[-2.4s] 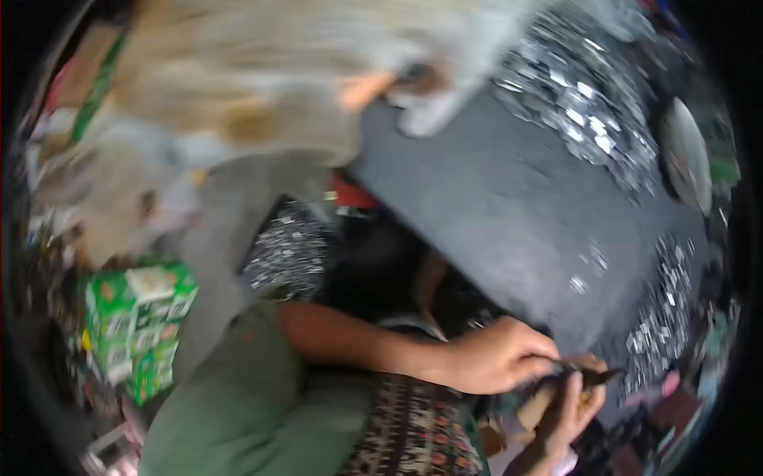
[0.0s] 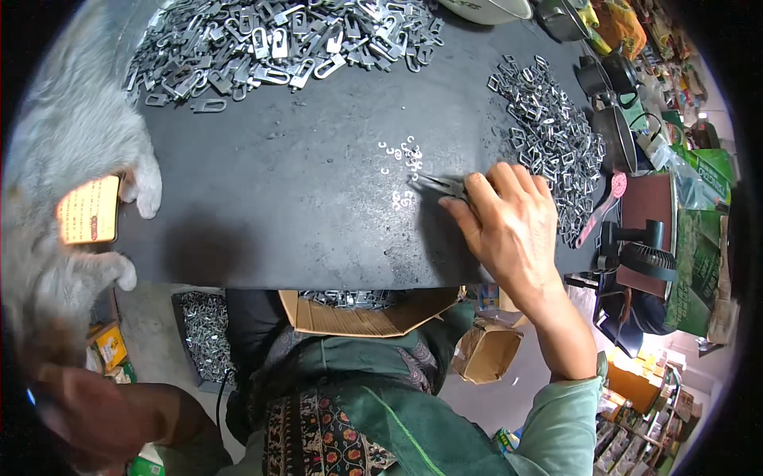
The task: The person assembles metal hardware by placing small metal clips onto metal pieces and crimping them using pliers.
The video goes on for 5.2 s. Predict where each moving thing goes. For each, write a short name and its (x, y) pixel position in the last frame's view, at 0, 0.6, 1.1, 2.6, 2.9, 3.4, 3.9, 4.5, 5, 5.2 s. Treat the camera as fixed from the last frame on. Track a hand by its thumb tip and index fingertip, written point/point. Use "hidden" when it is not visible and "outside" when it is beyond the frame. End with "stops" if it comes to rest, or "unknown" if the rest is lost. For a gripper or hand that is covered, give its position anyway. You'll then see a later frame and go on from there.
yellow-handled needle-nose pliers: (458, 188) (436, 301) (440, 310) (471, 241) (483, 239) (493, 220) (482, 231) (492, 225) (500, 220) (499, 221)
flat slotted metal plate: hidden (362, 312) (380, 319) hidden hidden hidden hidden hidden hidden hidden
rectangular metal loop: hidden (378, 319) (397, 321) hidden hidden hidden hidden hidden hidden hidden
small C-shaped metal clip: (415, 177) (385, 315) (406, 316) hidden hidden hidden hidden hidden hidden hidden
right hand: (452, 207)/(477, 198) (443, 310)/(465, 282) (443, 323)/(467, 295) (474, 246)/(489, 231) (476, 242)/(489, 235) (490, 225)/(500, 208) (477, 234)/(495, 232) (490, 234)/(503, 223) (501, 228)/(514, 220) (497, 228)/(509, 219)

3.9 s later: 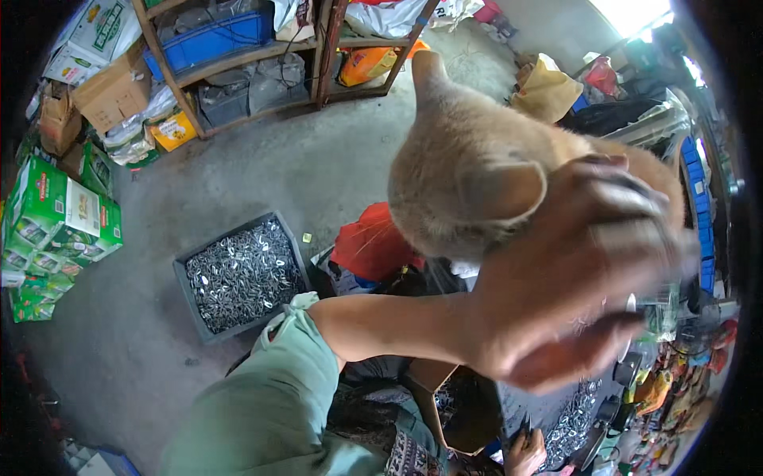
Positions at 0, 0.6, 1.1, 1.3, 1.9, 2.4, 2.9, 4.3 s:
left hand: (646, 346)/(681, 261) (594, 420)/(658, 352) (611, 324)/(638, 276) (572, 332)/(605, 279) (530, 434)/(587, 404) (551, 288)/(618, 233) (411, 406)/(416, 313) (672, 231)/(694, 217)

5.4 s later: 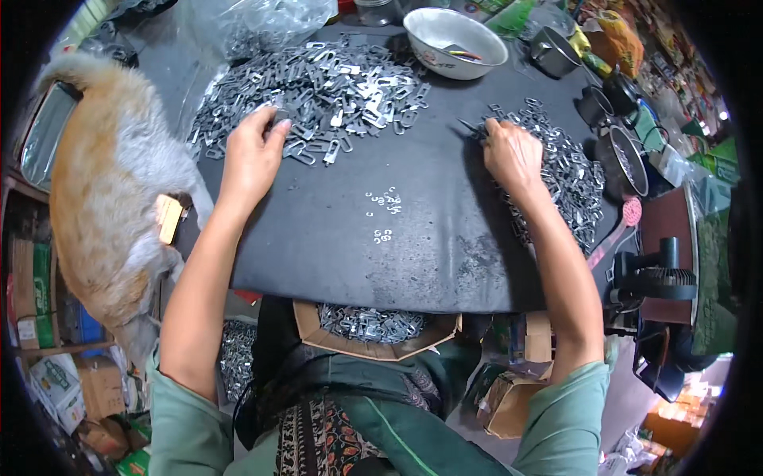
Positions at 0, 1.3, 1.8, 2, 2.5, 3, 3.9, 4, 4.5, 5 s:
yellow-handled needle-nose pliers: (480, 132) (438, 296) (425, 300) (431, 303) (407, 250) (442, 217) (415, 228) (407, 259) (394, 291) (401, 298)
flat slotted metal plate: (279, 118) (382, 321) (388, 334) (388, 332) (351, 345) (368, 356) (357, 336) (345, 309) (342, 303) (349, 307)
rectangular metal loop: hidden (411, 314) (404, 330) (402, 328) (367, 350) (380, 362) (370, 339) (357, 313) (353, 308) (360, 309)
small C-shaped metal clip: hidden hidden hidden hidden hidden hidden (385, 226) (374, 265) (358, 307) (359, 307)
left hand: (285, 125)/(284, 124) (374, 323)/(384, 328) (381, 344)/(385, 328) (378, 341)/(384, 328) (347, 350)/(366, 343) (364, 366)/(376, 355) (357, 346)/(368, 336) (346, 319)/(358, 312) (343, 308)/(355, 303) (348, 310)/(359, 307)
right hand: (495, 138)/(496, 136) (405, 317)/(422, 318) (402, 326)/(414, 331) (401, 327)/(408, 328) (420, 263)/(432, 247) (448, 230)/(460, 216) (424, 246)/(433, 226) (417, 267)/(429, 238) (399, 309)/(412, 269) (409, 314)/(413, 279)

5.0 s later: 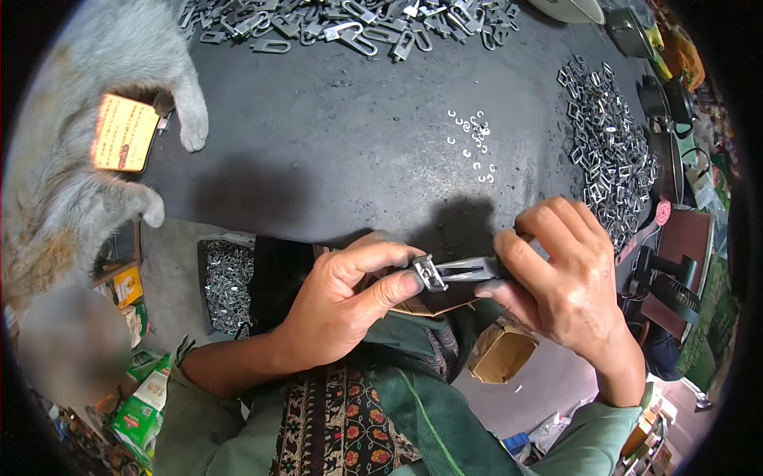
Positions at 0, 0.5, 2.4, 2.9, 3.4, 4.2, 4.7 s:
yellow-handled needle-nose pliers: (489, 269) (494, 292) hidden hidden (605, 252) (539, 274) (495, 247)
flat slotted metal plate: (414, 270) (428, 301) hidden hidden hidden hidden hidden
rectangular metal loop: (429, 274) (444, 303) hidden hidden hidden hidden hidden
flat slotted metal plate: hidden hidden hidden hidden hidden (464, 292) (443, 270)
rectangular metal loop: hidden hidden hidden hidden hidden (498, 278) (464, 265)
small C-shaped metal clip: (429, 273) (448, 300) hidden hidden hidden hidden hidden
left hand: (416, 278)/(424, 269) (434, 303)/(444, 292) (240, 313)/(250, 286) (243, 361)/(253, 325) (489, 311)/(486, 296) (458, 293)/(468, 290) (435, 281)/(446, 263)
right hand: (493, 289)/(512, 249) (496, 310)/(519, 272) unknown

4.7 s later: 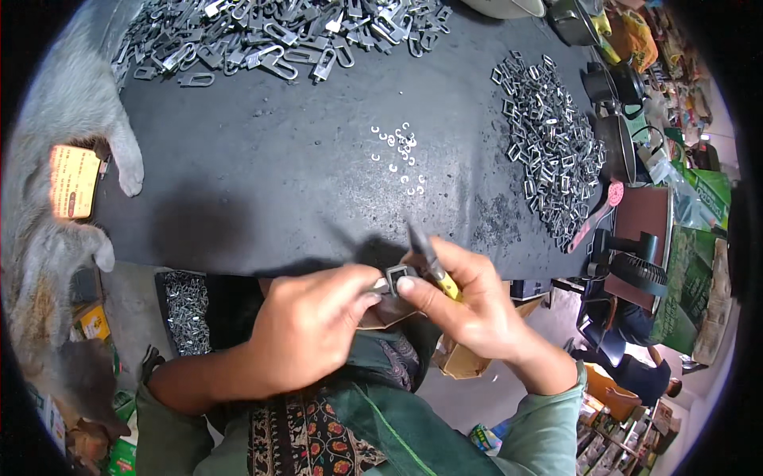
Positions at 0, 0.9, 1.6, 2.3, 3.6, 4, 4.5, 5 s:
yellow-handled needle-nose pliers: (429, 258) (416, 142) (423, 248) (434, 288) (451, 249) (463, 262) (431, 222) (431, 143)
flat slotted metal plate: (379, 287) (346, 295) (346, 262) hidden hidden hidden hidden hidden
rectangular metal loop: (399, 280) (365, 297) (363, 265) hidden hidden hidden hidden hidden
flat slotted metal plate: hidden hidden hidden hidden (365, 266) (397, 282) (370, 278) (363, 317)
rectangular metal loop: hidden hidden hidden hidden (415, 261) (425, 274) (390, 272) (383, 322)
small C-shaped metal clip: hidden (376, 134) (371, 263) hidden hidden hidden hidden hidden
left hand: (373, 298)/(381, 279) (344, 311)/(350, 290) (344, 270)/(359, 260) (291, 60)/(298, 36) (375, 276)/(387, 260) (391, 289)/(402, 278) (369, 297)/(381, 275) (367, 327)/(380, 312)
right hand: (403, 285)/(408, 272) (420, 159)/(444, 149) (429, 268)/(451, 227) (441, 298)/(458, 280) (429, 254)/(449, 252) (431, 270)/(440, 276) (415, 226)/(442, 215) (431, 163)/(456, 154)

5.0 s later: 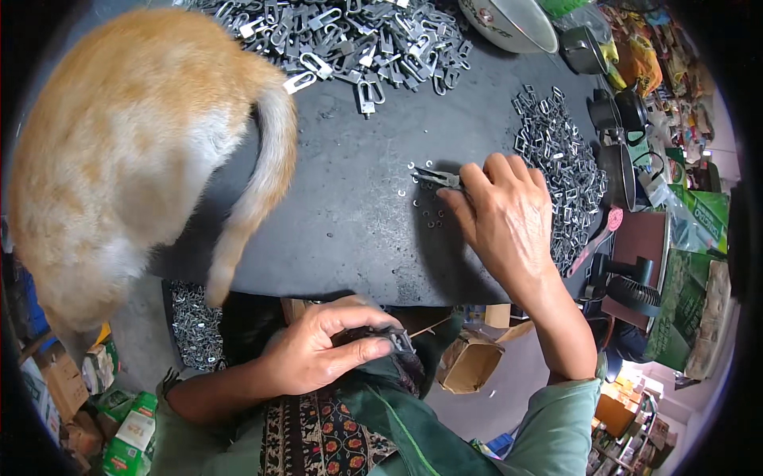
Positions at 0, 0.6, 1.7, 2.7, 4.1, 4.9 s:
yellow-handled needle-nose pliers: (449, 180) (446, 171) (445, 329) (493, 292) (418, 300) (439, 182)
flat slotted metal plate: (384, 337) (376, 321) (373, 333) hidden hidden hidden
rectangular metal loop: (402, 342) (394, 324) (395, 334) hidden hidden hidden
flat slotted metal plate: hidden hidden hidden (438, 303) (382, 319) (374, 334)
rectangular metal loop: hidden hidden hidden (468, 294) (402, 318) (391, 338)
small C-shaped metal clip: hidden (410, 166) (404, 336) hidden hidden hidden
left hand: (389, 346)/(399, 333) (382, 334)/(387, 314) (367, 350)/(383, 331) (442, 314)/(444, 307) (376, 323)/(391, 311) (378, 345)/(383, 328)
right hand: (448, 198)/(472, 191) (450, 184)/(472, 174) (460, 332)/(479, 310) (467, 295)/(466, 298) (417, 301)/(441, 284) (448, 197)/(459, 175)

